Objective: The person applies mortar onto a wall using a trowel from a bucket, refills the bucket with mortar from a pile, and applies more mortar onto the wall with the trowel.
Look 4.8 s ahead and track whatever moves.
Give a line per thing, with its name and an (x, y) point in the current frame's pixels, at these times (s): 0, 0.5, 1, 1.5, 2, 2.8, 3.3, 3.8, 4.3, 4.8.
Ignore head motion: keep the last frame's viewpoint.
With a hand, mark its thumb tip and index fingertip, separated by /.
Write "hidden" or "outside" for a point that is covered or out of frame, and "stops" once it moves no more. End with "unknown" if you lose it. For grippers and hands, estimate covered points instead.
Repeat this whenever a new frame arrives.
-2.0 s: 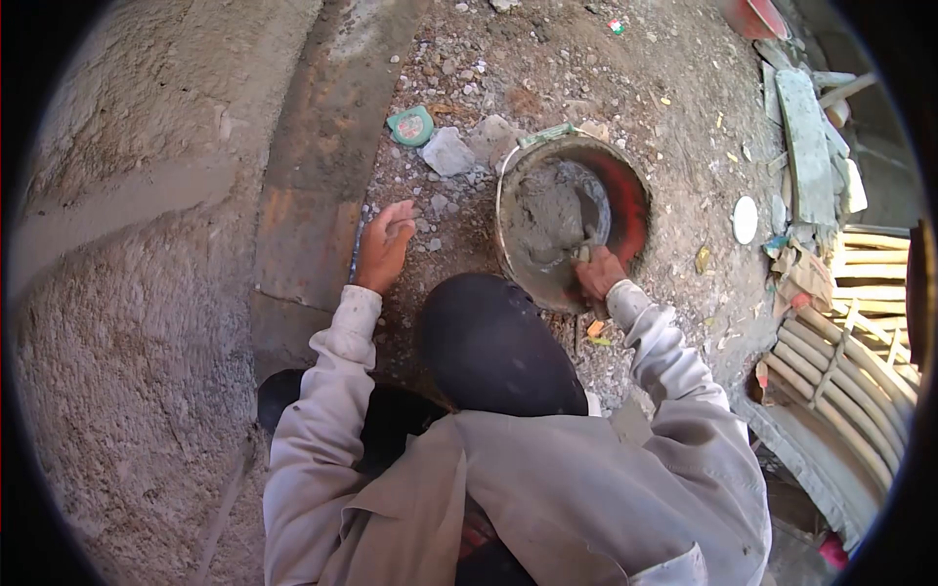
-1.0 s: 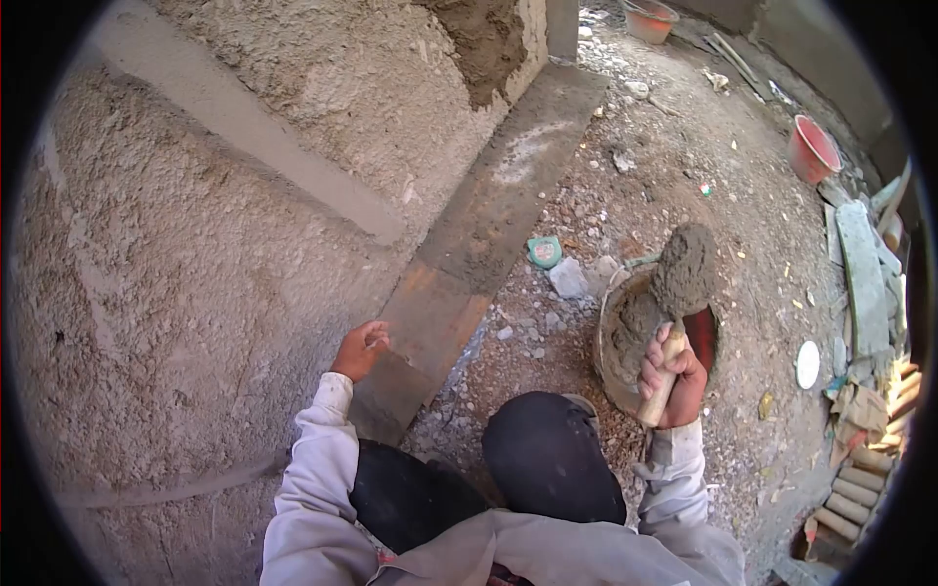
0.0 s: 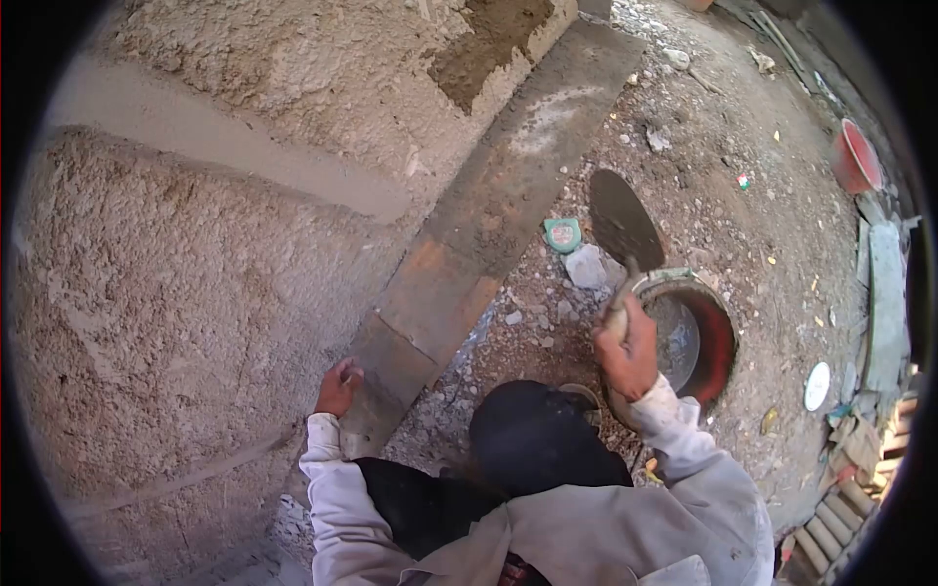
wooden-handled trowel: (630, 264) (681, 356) (648, 380) (689, 380) (483, 172) (703, 341) (645, 395) (667, 405) (458, 237) (591, 306)
left hand: (359, 376)/(354, 362) (368, 365)/(366, 351) (375, 357)/(374, 346) (375, 366)/(376, 355) (341, 403)/(337, 394) (349, 380)/(350, 364) (359, 379)/(359, 366) (353, 391)/(354, 373) (327, 421)/(326, 410) (323, 411)/(326, 395)
right hand: (601, 333)/(604, 318) (668, 373)/(677, 372) (649, 401)/(646, 395) (675, 423)/(675, 399) (435, 166)/(466, 163) (692, 362)/(699, 368) (646, 413)/(645, 410) (658, 439)/(657, 420) (410, 233)/(445, 227) (562, 368)/(570, 353)

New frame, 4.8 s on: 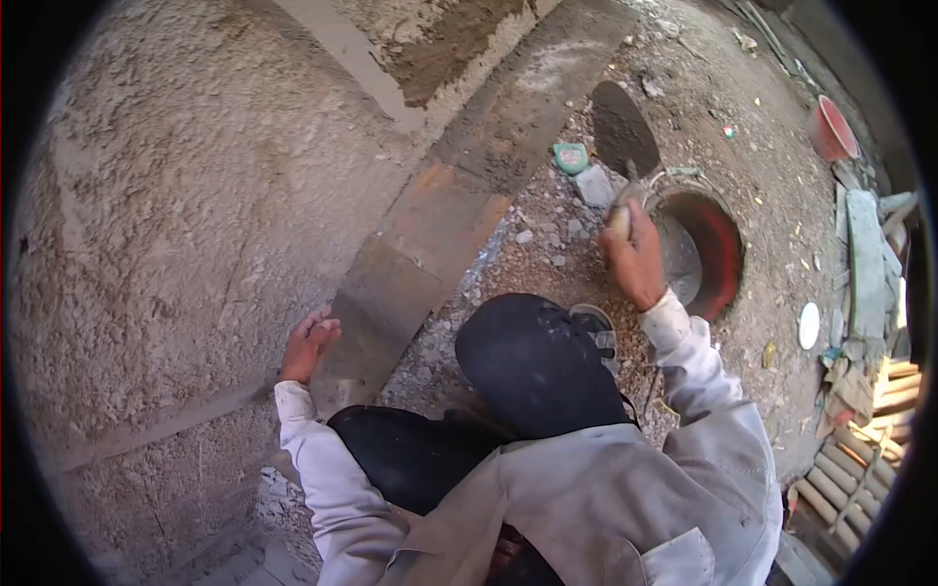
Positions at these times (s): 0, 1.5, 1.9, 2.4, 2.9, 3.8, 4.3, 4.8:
mortar-stained red bucket: (686, 256) (686, 256) (686, 256) (686, 256) (686, 256) (575, 214) (414, 251) (391, 257)
wooden-handled trowel: (632, 170) (695, 290) (647, 169) (364, 71) (730, 246) (582, 266) (464, 292) (576, 114)
left hand: (326, 324)/(327, 311) (345, 317)/(345, 298) (329, 337)/(330, 318) (355, 357)/(352, 344) (609, 263)/(593, 231) (558, 234)/(572, 180) (385, 281)/(354, 245) (355, 303)/(322, 282)
right hand: (608, 233)/(613, 221) (694, 317)/(688, 304) (595, 175)/(619, 160) (326, 135)/(352, 106) (737, 286)/(734, 276) (584, 281)/(585, 279) (499, 303)/(484, 303) (552, 152)/(553, 126)

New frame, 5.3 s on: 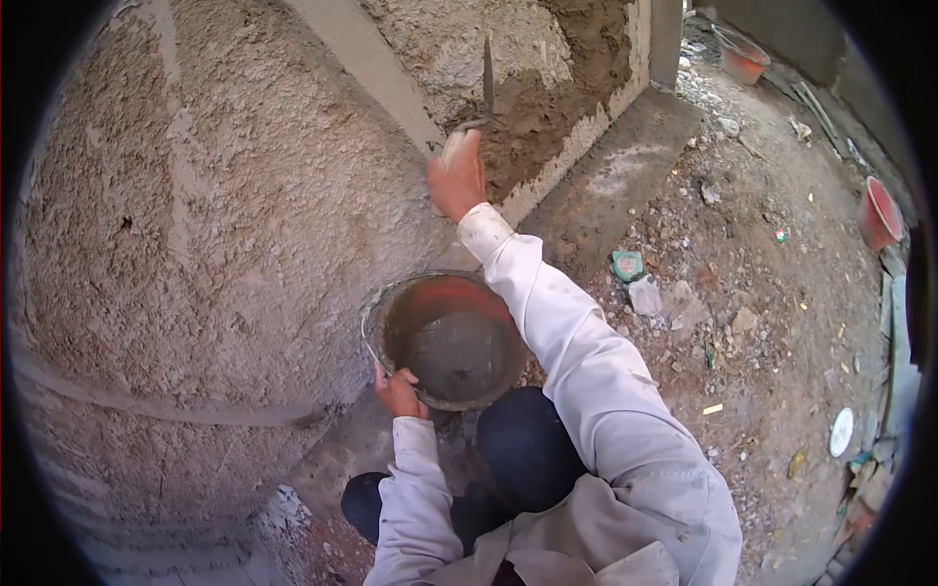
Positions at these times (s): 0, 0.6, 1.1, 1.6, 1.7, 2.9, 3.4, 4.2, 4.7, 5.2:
mortar-stained red bucket: (447, 340) (478, 351) (474, 348) (472, 332) (469, 331) (482, 341) (463, 350) (462, 338) (458, 334) (473, 359)
wooden-handled trowel: (482, 117) (510, 338) (490, 388) (594, 267) (611, 234) (514, 346) (484, 373) (572, 178) (508, 305) (488, 368)
left hand: (411, 379)/(386, 352) (462, 368)/(451, 332) (447, 370)/(429, 332) (424, 366)/(406, 334) (422, 364)/(404, 334) (461, 354)/(454, 323) (430, 375)/(413, 331) (412, 372)/(394, 343) (411, 352)/(395, 324) (439, 370)/(431, 330)
right hand: (439, 158)/(466, 135) (518, 372)/(527, 365) (520, 402)/(503, 401) (591, 295)/(585, 276) (598, 259)/(599, 243) (523, 376)/(520, 373) (511, 392)/(498, 391) (528, 164)/(557, 173) (520, 343)/(508, 322) (517, 384)/(504, 370)

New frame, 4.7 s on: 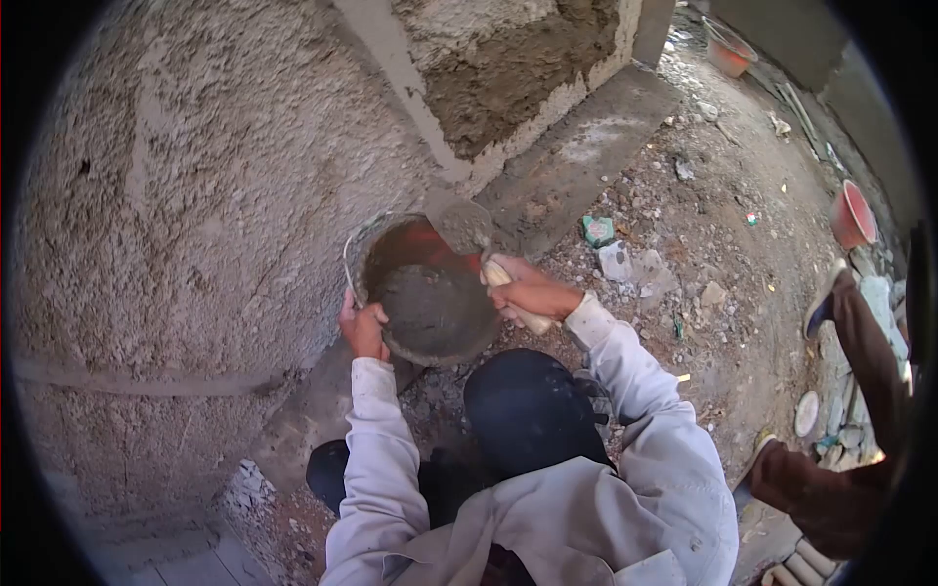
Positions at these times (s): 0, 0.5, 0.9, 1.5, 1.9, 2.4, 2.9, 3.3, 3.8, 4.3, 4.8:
mortar-stained red bucket: (427, 289) (446, 312) (457, 318) (443, 302) (416, 304) (402, 308) (403, 308) (464, 296) (467, 300) (423, 309) (422, 303)
wooden-handled trowel: (482, 256) (455, 327) (491, 315) (453, 343) (484, 259) (532, 101) (420, 207) (458, 320) (481, 346) (464, 303) (626, 135)
left hand: (376, 308)/(359, 278) (406, 326)/(398, 283) (431, 336)/(426, 286) (406, 332)/(390, 292) (374, 340)/(353, 304) (372, 348)/(350, 314) (371, 342)/(343, 309) (420, 328)/(403, 280) (441, 328)/(434, 284) (384, 342)/(364, 307) (381, 342)/(358, 307)
right hand: (495, 297)/(482, 275) (486, 343)/(472, 329) (507, 342)/(506, 320) (488, 360)/(466, 356) (521, 306)/(493, 281) (443, 90)/(492, 90) (422, 298)/(424, 257) (480, 325)/(481, 316) (489, 365)/(490, 366) (500, 335)/(478, 321) (545, 125)/(581, 123)

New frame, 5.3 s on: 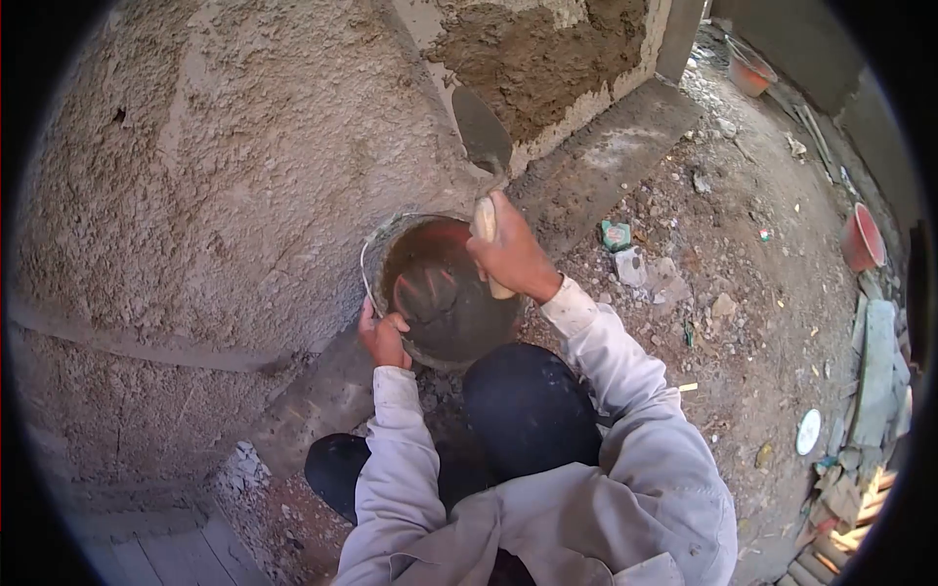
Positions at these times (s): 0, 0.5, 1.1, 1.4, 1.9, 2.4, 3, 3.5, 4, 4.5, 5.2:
mortar-stained red bucket: (444, 290) (455, 300) (474, 302) (474, 301) (519, 260) (483, 253) (423, 253) outside hidden outside outside
wooden-handled trowel: (494, 173) (458, 327) (490, 283) (514, 287) (517, 304) (649, 173) (550, 21) (682, 137) hidden hidden (613, 8)
left hand: (401, 322)/(386, 285) (409, 323)/(404, 280) (451, 318)/(444, 273) (456, 321)/(449, 276) (475, 297)/(461, 246) (438, 291)/(408, 257) (358, 288)/(330, 244) outside unknown
right hand: (478, 239)/(482, 207) (487, 351)/(473, 327) (504, 307)/(505, 282) (516, 320)/(514, 299) (552, 327)/(530, 320) (659, 214)/(645, 195) (518, 38)/(543, 32) (718, 195)/(685, 174) unknown

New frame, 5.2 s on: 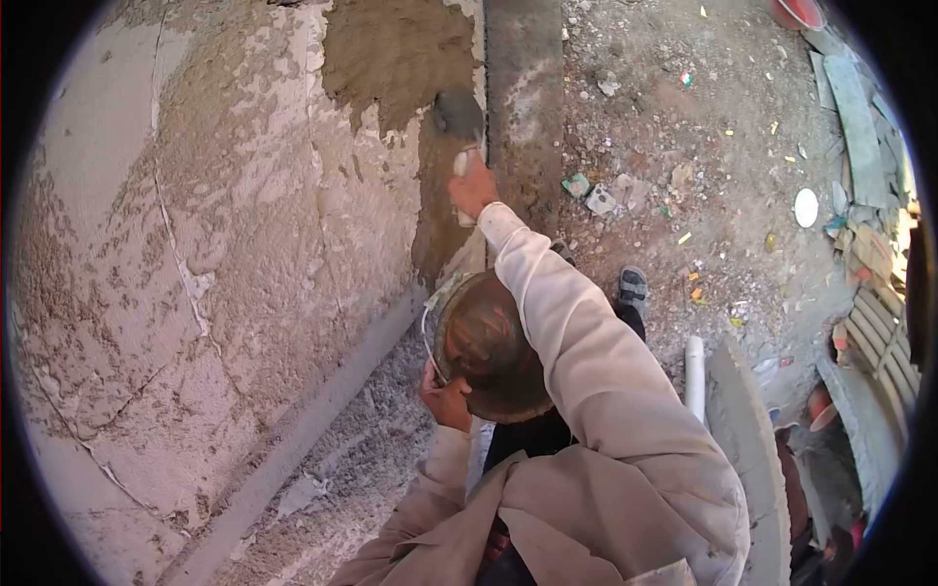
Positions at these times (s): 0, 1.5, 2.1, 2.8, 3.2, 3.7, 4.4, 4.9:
mortar-stained red bucket: (491, 349) (801, 255) (491, 155) (483, 209) (454, 292) (468, 175) hidden hidden
wooden-handled trowel: (466, 142) (756, 308) outside (684, 167) (770, 396) (783, 151) (869, 164) hidden
left hand: (465, 381)/(446, 348) (743, 270)/(756, 189) (426, 206)/(401, 166) (410, 289)/(375, 233) (388, 401)/(340, 363) (375, 260)/(368, 268) unknown
right hand: (454, 175)/(469, 157) (755, 368)/(748, 346) outside (669, 189)/(672, 191) (748, 408)/(751, 409) (788, 188)/(786, 191) (863, 179)/(861, 190) unknown

